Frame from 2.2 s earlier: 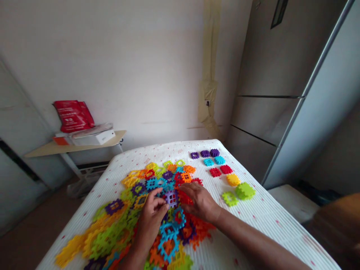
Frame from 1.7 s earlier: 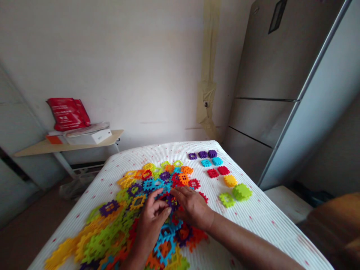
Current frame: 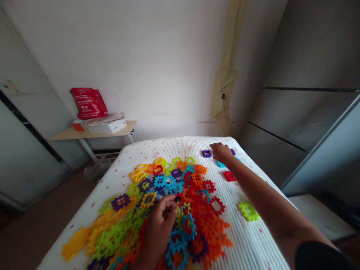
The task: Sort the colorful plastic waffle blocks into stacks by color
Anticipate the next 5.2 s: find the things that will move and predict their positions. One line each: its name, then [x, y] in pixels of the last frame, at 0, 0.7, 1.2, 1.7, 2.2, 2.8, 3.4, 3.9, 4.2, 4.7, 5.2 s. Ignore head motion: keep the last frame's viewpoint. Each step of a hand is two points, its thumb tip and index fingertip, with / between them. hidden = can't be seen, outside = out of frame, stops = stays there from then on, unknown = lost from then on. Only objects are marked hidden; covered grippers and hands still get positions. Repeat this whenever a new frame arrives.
light blue waffle block: [190, 169] [192, 169] [187, 169] [190, 206] [191, 208] [230, 169] [228, 175] [232, 175] stops
orange waffle block: [197, 179] [197, 179] [197, 179] [197, 179] [197, 179] [197, 179] [197, 179] [197, 179] [197, 179] [197, 178] [193, 201]
left hand: [177, 208]/[176, 200] [190, 169]/[188, 171] [185, 166]/[183, 168] [184, 207]/[181, 211] [186, 211]/[184, 210] [184, 213]/[186, 215] [184, 214]/[186, 217] [190, 185]/[192, 181] [197, 177]/[190, 176] [193, 178]/[194, 177] [187, 200]/[186, 196]
right hand: [216, 155]/[210, 148] [214, 202]/[211, 201] [213, 200]/[210, 200] [197, 212]/[192, 190] [193, 213]/[189, 197] [234, 174]/[228, 166] [233, 177]/[227, 173] [219, 213]/[216, 214] [217, 216]/[215, 215] stops

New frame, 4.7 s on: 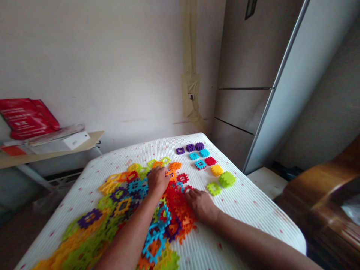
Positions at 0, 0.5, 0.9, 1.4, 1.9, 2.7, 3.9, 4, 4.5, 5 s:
orange waffle block: [170, 175] [166, 194] [149, 212] [160, 221] [169, 222] [205, 174] stops
left hand: [166, 175]/[168, 175] [158, 194]/[158, 191] [139, 215]/[139, 209] [152, 221]/[147, 204] [157, 221]/[149, 201] [139, 218]/[137, 208] [141, 218]/[140, 211] stops
right hand: [189, 202]/[188, 202] [190, 201]/[188, 201] [189, 201]/[188, 201] [166, 236]/[159, 213] [173, 229]/[167, 213] [210, 181]/[201, 170] [223, 173]/[217, 171] [216, 176]/[208, 174] [209, 177]/[202, 175] [208, 177]/[202, 175]

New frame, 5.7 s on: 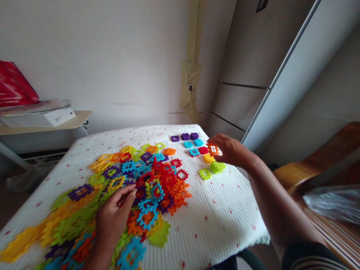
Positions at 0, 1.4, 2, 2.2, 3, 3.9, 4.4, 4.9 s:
orange waffle block: [213, 149] [225, 186] stops
right hand: [216, 156]/[206, 145] [227, 172]/[218, 163] [228, 163]/[221, 161] [229, 164]/[222, 162] [217, 152]/[210, 152] [180, 176]/[176, 175] [198, 155]/[191, 148] [197, 155]/[190, 148]

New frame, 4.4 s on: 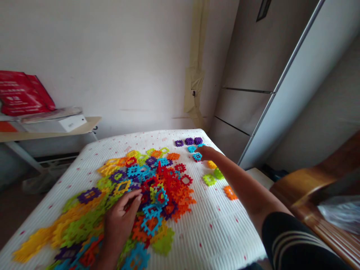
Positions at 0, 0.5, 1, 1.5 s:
light blue waffle block: [197, 156] [197, 156] [192, 147] [191, 148]
right hand: [202, 160]/[195, 153] [201, 160]/[194, 152] [196, 150]/[190, 143] [196, 152]/[189, 145]

